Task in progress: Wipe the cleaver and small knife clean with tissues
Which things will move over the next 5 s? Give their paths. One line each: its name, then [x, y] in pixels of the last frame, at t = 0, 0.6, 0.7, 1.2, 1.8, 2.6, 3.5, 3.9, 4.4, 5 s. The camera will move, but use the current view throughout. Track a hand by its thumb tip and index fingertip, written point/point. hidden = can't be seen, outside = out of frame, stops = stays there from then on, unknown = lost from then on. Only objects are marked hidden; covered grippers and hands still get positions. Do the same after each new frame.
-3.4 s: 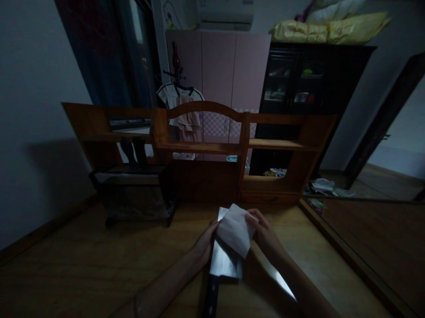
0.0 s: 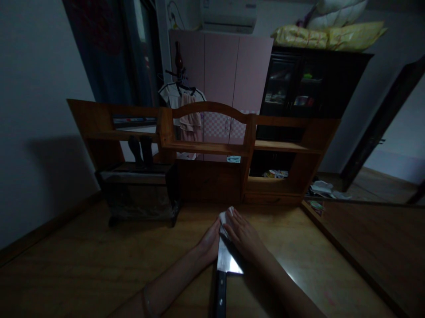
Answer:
white tissue: [226, 219] [232, 220] [232, 219] [227, 218] [226, 219] [233, 220] [233, 224] stops
right hand: [227, 229]/[226, 215] [230, 226]/[229, 218] [230, 226]/[228, 218] [224, 228]/[222, 216] [225, 229]/[225, 215] [235, 226]/[230, 215] stops

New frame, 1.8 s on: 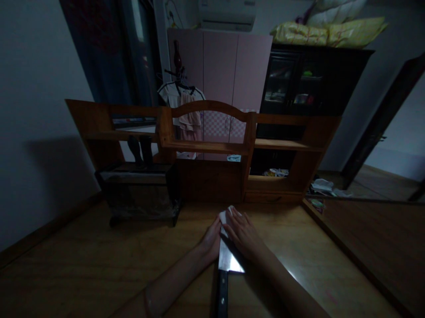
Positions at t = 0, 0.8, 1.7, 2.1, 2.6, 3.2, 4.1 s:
white tissue: [226, 218] [233, 219] [234, 223] [230, 222] stops
right hand: [226, 228]/[225, 214] [235, 225]/[231, 214] [238, 227]/[230, 219] [236, 228]/[228, 218] [237, 230]/[228, 217] [235, 227]/[230, 219] [233, 227]/[229, 215]

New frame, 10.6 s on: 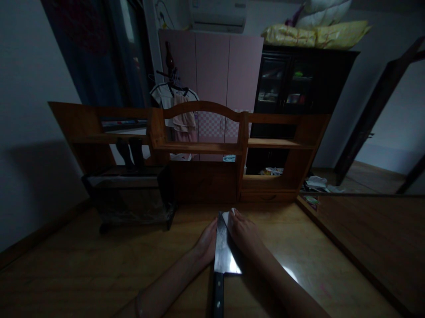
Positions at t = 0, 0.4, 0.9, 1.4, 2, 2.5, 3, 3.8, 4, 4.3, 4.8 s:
right hand: [235, 225]/[230, 212] [231, 227]/[226, 214] [231, 227]/[227, 213] [231, 230]/[227, 212] [230, 230]/[227, 212] [230, 230]/[227, 212] [230, 230]/[227, 214] [229, 230]/[226, 215] [230, 229]/[226, 215] [230, 230]/[226, 215] [226, 229]/[222, 216]

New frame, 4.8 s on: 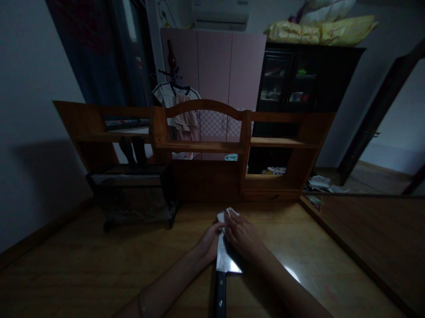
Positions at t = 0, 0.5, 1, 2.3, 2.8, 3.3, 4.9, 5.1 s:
black-handled steel cleaver: [225, 261] [225, 261] [224, 262] [222, 258] [224, 262] hidden hidden [219, 254]
white tissue: [226, 217] [225, 218] [222, 233] [220, 231] [227, 238] [235, 241] [223, 235] [221, 233]
left hand: [228, 225]/[232, 223] [225, 220]/[233, 219] stops
right hand: [228, 228]/[224, 215] [228, 227]/[222, 215] [223, 232]/[216, 219] [218, 245]/[215, 225] [229, 252]/[226, 231] [241, 255]/[237, 233] [222, 248]/[218, 229] [221, 246]/[217, 229]

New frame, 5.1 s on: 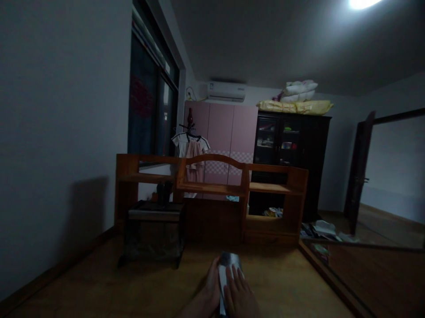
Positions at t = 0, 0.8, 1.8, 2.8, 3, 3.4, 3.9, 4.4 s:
white tissue: [226, 276] [232, 270] [233, 285] [233, 278] [239, 272] [232, 273] [234, 269] [233, 268]
right hand: [225, 289]/[222, 270] [237, 285]/[231, 261] [236, 288]/[225, 273] [236, 287]/[224, 273] [239, 283]/[229, 271] [238, 282]/[230, 260] [240, 279]/[233, 258] [240, 285]/[234, 257]

